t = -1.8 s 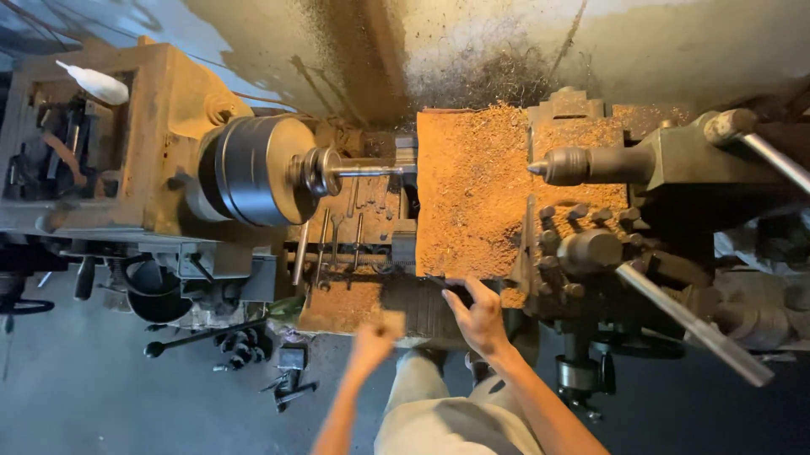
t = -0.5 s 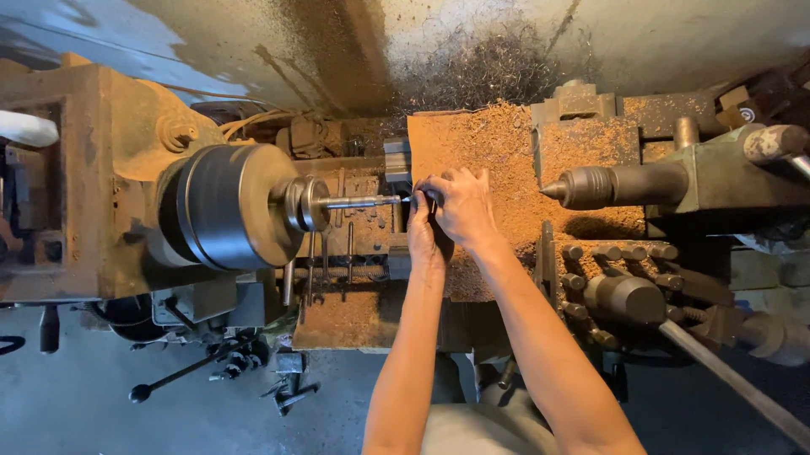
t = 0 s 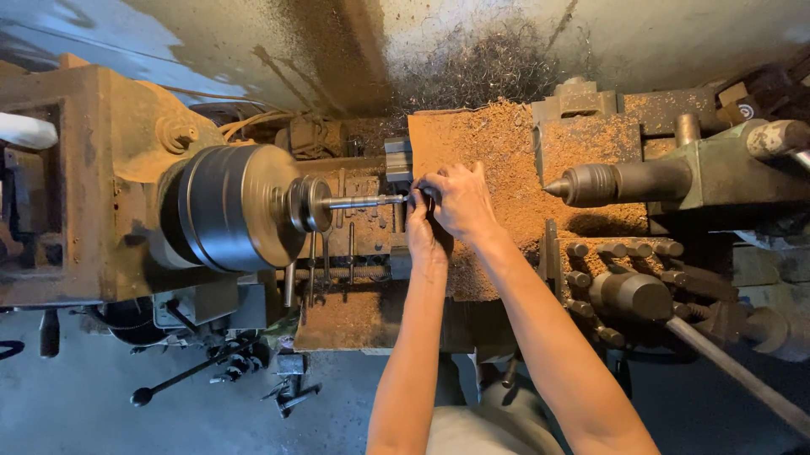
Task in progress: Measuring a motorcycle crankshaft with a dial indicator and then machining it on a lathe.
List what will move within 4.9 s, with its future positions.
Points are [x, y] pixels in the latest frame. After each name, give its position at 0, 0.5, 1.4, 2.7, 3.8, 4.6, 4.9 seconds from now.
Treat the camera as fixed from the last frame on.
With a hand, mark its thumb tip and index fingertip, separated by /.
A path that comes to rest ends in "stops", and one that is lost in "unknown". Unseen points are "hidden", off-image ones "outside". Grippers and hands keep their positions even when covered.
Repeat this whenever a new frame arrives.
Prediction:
slim metal hand scraper: [424, 198] [426, 197] [425, 198] [431, 203] [429, 207] [428, 208] [425, 225]
left hand: [417, 191]/[424, 178] [416, 190]/[423, 176] [416, 191]/[422, 178] [418, 197]/[426, 186] [414, 202]/[423, 196] [412, 204]/[420, 199] [417, 218]/[423, 213]
right hand: [420, 191]/[424, 187] [428, 196]/[429, 184] [421, 195]/[425, 185] [434, 203]/[433, 194] [429, 208]/[425, 203] [426, 213]/[423, 205] [425, 230]/[422, 219]

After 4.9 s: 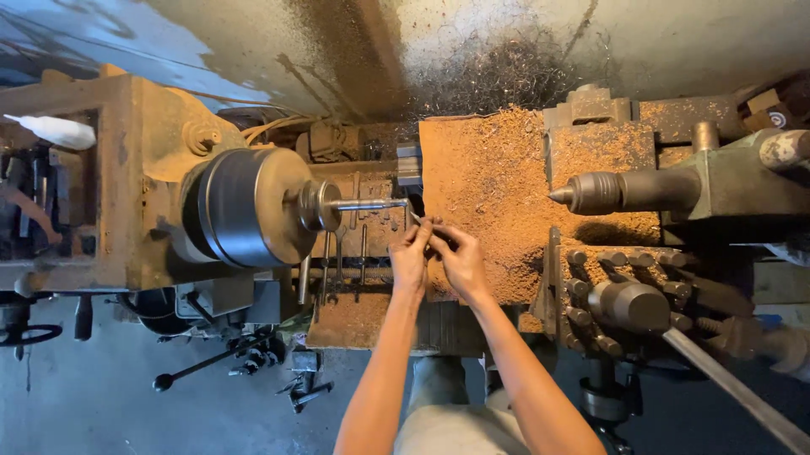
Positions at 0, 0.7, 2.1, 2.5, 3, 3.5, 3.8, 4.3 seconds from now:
slim metal hand scraper: [433, 230] [435, 214] [436, 217] [428, 276] [411, 322] [383, 330] [350, 370] [293, 366]
small black lathe switch lever: [200, 307] [200, 307] [200, 307] [195, 314] [190, 321] [189, 313] stops
left hand: [426, 222]/[432, 218] [424, 210]/[432, 201] [423, 211]/[431, 204] [419, 273]/[423, 267] [221, 319]/[206, 313] [368, 341]/[374, 338] [335, 372]/[339, 364] [298, 368]/[304, 363]
right hand: [431, 235]/[429, 223] [443, 218]/[433, 205] [438, 218]/[432, 212] [424, 271]/[421, 269] [412, 329]/[410, 324] [395, 343]/[392, 330] [347, 369]/[346, 363] [321, 296]/[326, 297]

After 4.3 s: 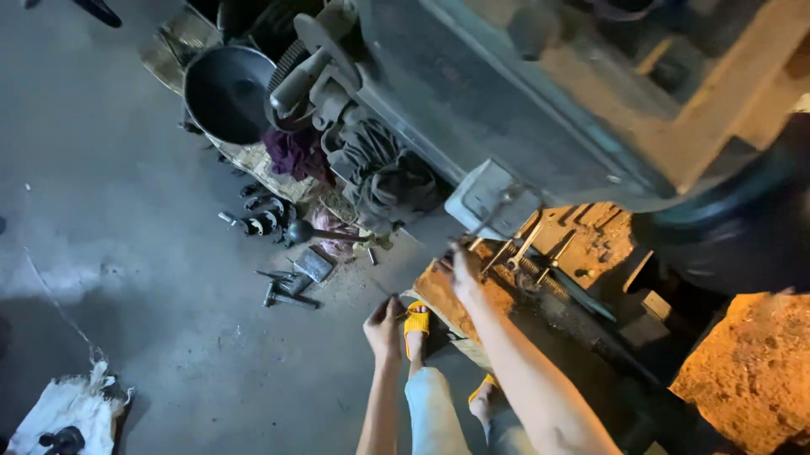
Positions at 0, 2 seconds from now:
right hand: [451, 243]/[453, 246] [751, 449]/[737, 430]

